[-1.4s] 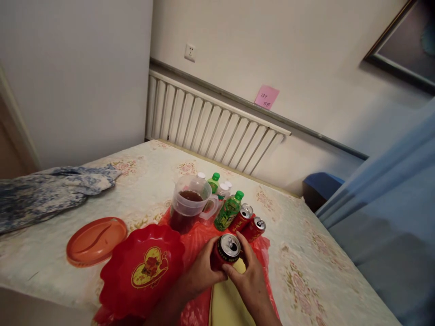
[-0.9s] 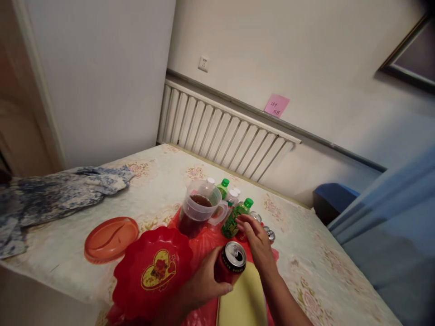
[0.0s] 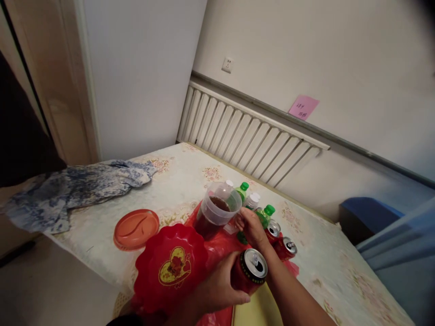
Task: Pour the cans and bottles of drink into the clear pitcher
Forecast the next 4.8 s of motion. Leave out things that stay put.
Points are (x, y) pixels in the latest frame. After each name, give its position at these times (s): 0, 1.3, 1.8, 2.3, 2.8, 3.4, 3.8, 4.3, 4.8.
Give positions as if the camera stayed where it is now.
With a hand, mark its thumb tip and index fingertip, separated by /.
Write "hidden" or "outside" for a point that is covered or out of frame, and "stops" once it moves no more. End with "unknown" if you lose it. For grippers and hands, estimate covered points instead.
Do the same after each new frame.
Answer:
red can with black rim: (249, 272) (256, 285) (258, 285) (255, 268) stops
clear plastic pitcher: (216, 212) (234, 199) (324, 228) (331, 276) (338, 323) (326, 318) (323, 317) (322, 317) hidden
left hand: (249, 300)/(249, 257) (253, 320)/(255, 268) (251, 313)/(258, 271) (253, 291)/(255, 255) (250, 292)/(254, 254) stops
right hand: (241, 207)/(242, 221) (271, 190)/(276, 205) (386, 226)/(418, 252) unknown

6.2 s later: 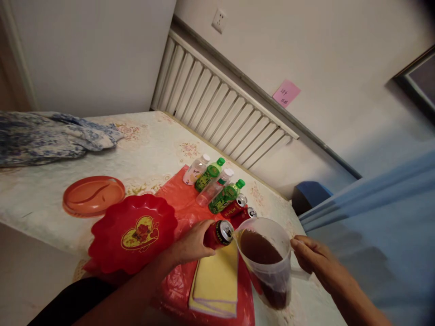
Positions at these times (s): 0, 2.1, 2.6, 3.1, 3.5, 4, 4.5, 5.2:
red can with black rim: (219, 235) hidden (220, 283) (219, 282) (221, 281) (229, 270) (237, 264) (270, 253)
clear plastic pitcher: (265, 260) (262, 240) (235, 215) (216, 207) (211, 210) stops
right hand: (290, 238)/(304, 260) (296, 229)/(306, 251) (271, 212)/(275, 228) (243, 209)/(244, 222) (238, 212)/(239, 225) (249, 252)/(247, 243) (232, 283)/(240, 256) (260, 260)/(265, 255)

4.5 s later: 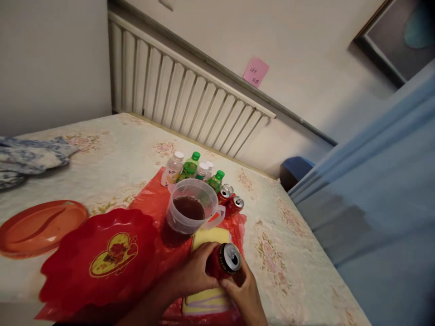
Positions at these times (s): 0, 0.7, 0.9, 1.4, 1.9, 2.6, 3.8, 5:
red can with black rim: (224, 261) (256, 241) (264, 228) (259, 212) stops
left hand: (220, 284)/(224, 247) (225, 264)/(229, 242) (224, 255)/(227, 242) (224, 256)/(226, 245) (222, 257)/(226, 245) (220, 259)/(225, 246) (217, 260)/(224, 246) (212, 262)/(220, 251)
right hand: (222, 280)/(229, 250) (250, 248)/(255, 241) (260, 230)/(265, 228) (254, 212)/(259, 212) (250, 215)/(255, 214) (249, 215)/(255, 212) (250, 229)/(257, 224) (231, 206)/(240, 199)

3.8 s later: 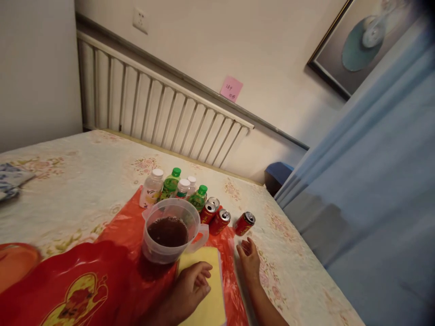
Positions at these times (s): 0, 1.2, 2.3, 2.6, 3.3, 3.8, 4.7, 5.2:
red can with silver top: (220, 222) (223, 222) (265, 285) (274, 277) (267, 269) (276, 268) (288, 271) (284, 269)
left hand: (205, 288)/(211, 270) (199, 292)/(207, 277) (206, 291)/(212, 286) (206, 290)/(211, 286) (203, 292)/(209, 288) stops
right hand: (239, 244)/(246, 237) (218, 222)/(226, 213) (265, 290)/(267, 262) (274, 281)/(274, 256) (266, 274)/(269, 251) (274, 268)/(276, 251) (278, 274)/(274, 264) (232, 245)/(226, 237)

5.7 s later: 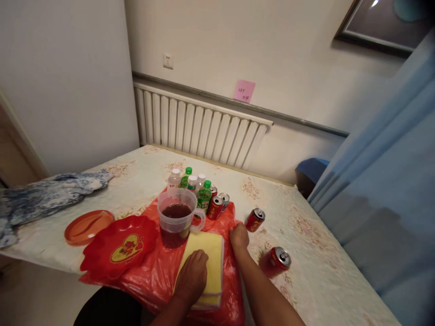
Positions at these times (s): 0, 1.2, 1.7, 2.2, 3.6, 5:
right hand: (233, 228)/(235, 227) (230, 216)/(232, 214) unknown

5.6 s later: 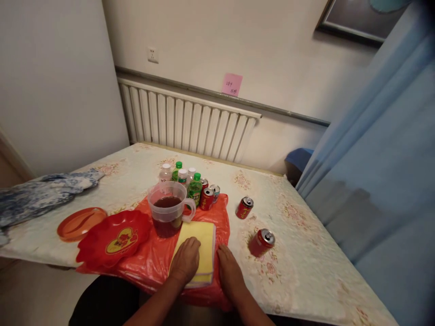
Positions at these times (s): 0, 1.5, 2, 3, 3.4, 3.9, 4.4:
left hand: (195, 250)/(200, 250) (209, 247)/(212, 235) (211, 250)/(213, 236) (208, 252)/(213, 237) (207, 249)/(212, 236) (206, 250)/(212, 237) (211, 249)/(213, 235)
right hand: (222, 259)/(216, 248) (244, 300)/(235, 280) (221, 239)/(218, 227) (218, 214)/(220, 206) (219, 203)/(220, 198) (220, 205)/(222, 198) (246, 258)/(248, 248)

